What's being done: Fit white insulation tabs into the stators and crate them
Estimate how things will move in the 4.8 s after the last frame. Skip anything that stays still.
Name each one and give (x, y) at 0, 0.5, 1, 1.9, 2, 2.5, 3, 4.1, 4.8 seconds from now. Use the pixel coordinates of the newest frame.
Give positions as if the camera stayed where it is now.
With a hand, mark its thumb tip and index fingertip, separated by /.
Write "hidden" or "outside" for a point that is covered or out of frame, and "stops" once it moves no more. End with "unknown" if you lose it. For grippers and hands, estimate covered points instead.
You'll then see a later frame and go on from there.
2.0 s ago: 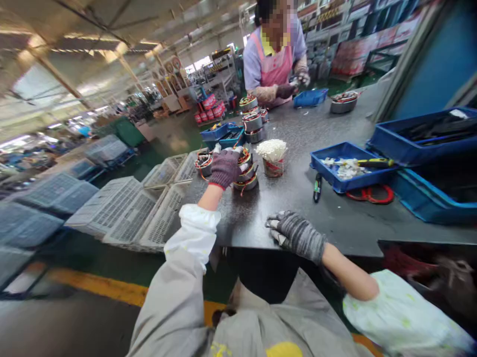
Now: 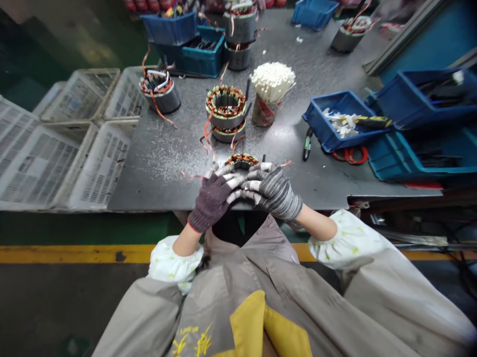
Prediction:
red cup of white ties: (269, 93) (268, 95) (291, 121) stops
white plastic tie: hidden hidden hidden (287, 203) (283, 202) (270, 189) hidden (269, 196) (274, 197)
left hand: (237, 194)/(244, 182) (241, 194)/(247, 186) (244, 185)/(248, 176) (246, 186)/(247, 181) (246, 186)/(248, 180) (251, 179)/(250, 176) (252, 188)/(253, 181) (255, 189)/(256, 180) (249, 192)/(250, 183)
right hand: (241, 192)/(240, 191) (263, 112)/(268, 106) (291, 134)/(291, 137) (286, 221)/(272, 222) (279, 218)/(265, 219) (265, 185)/(264, 184) (258, 187)/(259, 186) (295, 176)/(284, 186) (261, 197)/(262, 198)

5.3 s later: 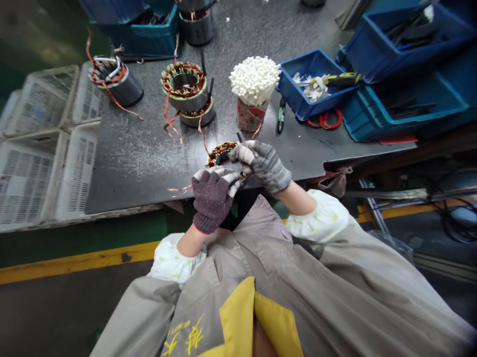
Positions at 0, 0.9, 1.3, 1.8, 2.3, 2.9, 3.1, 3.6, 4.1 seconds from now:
copper-wound stator with lead wires: (226, 163) (216, 165) (214, 159) stops
white plastic tie: (236, 154) (252, 118) stops
white plastic tie: hidden hidden (258, 117) (233, 162) (231, 170) (234, 172) (239, 174) (252, 180) hidden
left hand: (235, 182)/(236, 176) (223, 184)/(232, 174) (222, 175)/(227, 163) (222, 175)/(225, 168) (222, 169)/(220, 160) (225, 174)/(228, 167) (227, 177)/(230, 166) (228, 176)/(229, 166) (225, 178)/(225, 170)

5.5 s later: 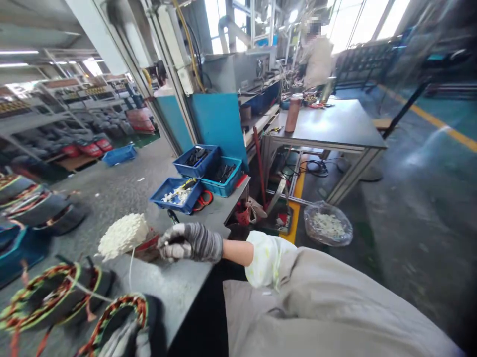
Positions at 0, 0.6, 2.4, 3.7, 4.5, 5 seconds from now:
copper-wound stator with lead wires: hidden hidden (135, 338) (134, 339) (135, 335) (149, 329)
white plastic tie: (149, 249) hidden (157, 341) hidden hidden (142, 338)
right hand: (152, 263)/(157, 254) (179, 355)/(179, 352) (161, 346)/(168, 344) (157, 340)/(166, 328) (144, 334)/(157, 336) outside/(138, 356)

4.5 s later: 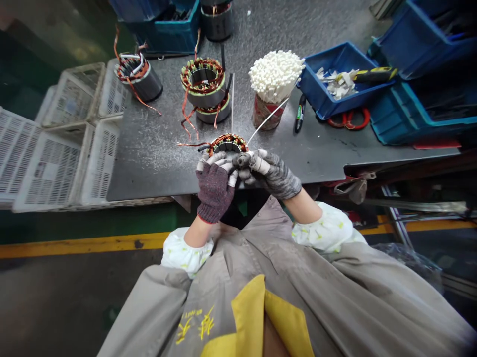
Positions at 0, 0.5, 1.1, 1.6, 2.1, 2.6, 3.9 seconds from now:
copper-wound stator with lead wires: (228, 155) (238, 162) (232, 158) (233, 157) (230, 162) stops
white plastic tie: hidden (239, 162) (223, 156) stops
red-handled scissors: (349, 119) (349, 119) (340, 118) (317, 136) (293, 154) (269, 173) hidden
small blue bin of white scraps: (343, 80) (343, 80) (343, 80) (331, 84) (322, 87) stops
left hand: (232, 174)/(234, 168) (244, 182)/(246, 177) (234, 169)/(234, 169) (236, 170)/(235, 168) (227, 176)/(226, 175) (225, 177)/(224, 177) (208, 171)/(217, 164)
right hand: (248, 161)/(243, 170) (236, 164)/(234, 167) (336, 95)/(357, 108) unknown

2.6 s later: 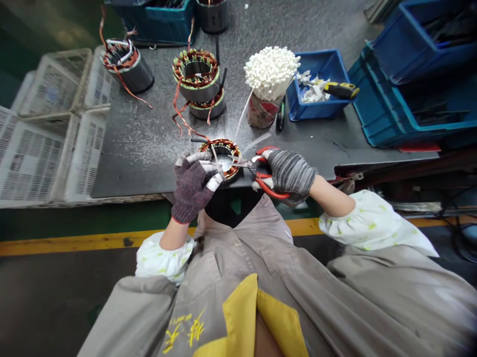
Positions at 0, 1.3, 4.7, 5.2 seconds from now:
copper-wound stator with lead wires: (221, 161) (222, 161) (136, 138) (136, 138)
copper-wound stator with lead wires: (197, 75) (197, 75) (218, 156) (217, 162)
red-handled scissors: (262, 171) hidden (258, 140) (258, 140)
left hand: (217, 174)/(217, 174) (200, 167)/(209, 161) (220, 178)/(224, 163) (221, 177)/(227, 170)

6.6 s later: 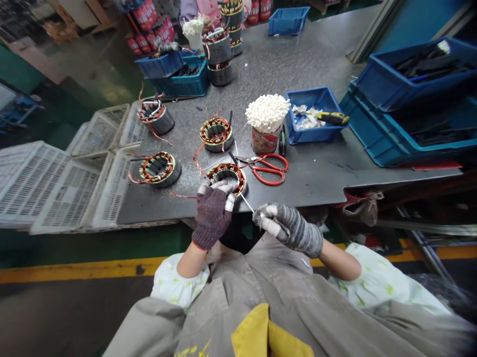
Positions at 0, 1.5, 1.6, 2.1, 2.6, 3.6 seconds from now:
copper-wound stator with lead wires: (226, 182) (225, 182) (225, 182) (225, 181) (225, 180) (235, 186)
white plastic tie: (247, 202) (243, 194) (241, 195) (242, 196) hidden hidden
left hand: (230, 195)/(234, 187) (233, 195)/(239, 184) (234, 196)/(239, 184) (236, 196)/(240, 184) (237, 197)/(241, 186) (244, 204)/(247, 199)
right hand: (256, 216)/(255, 224) (244, 197)/(244, 193) (242, 198)/(242, 194) (244, 199)/(243, 196) (239, 194)/(242, 197) (246, 173)/(242, 182)

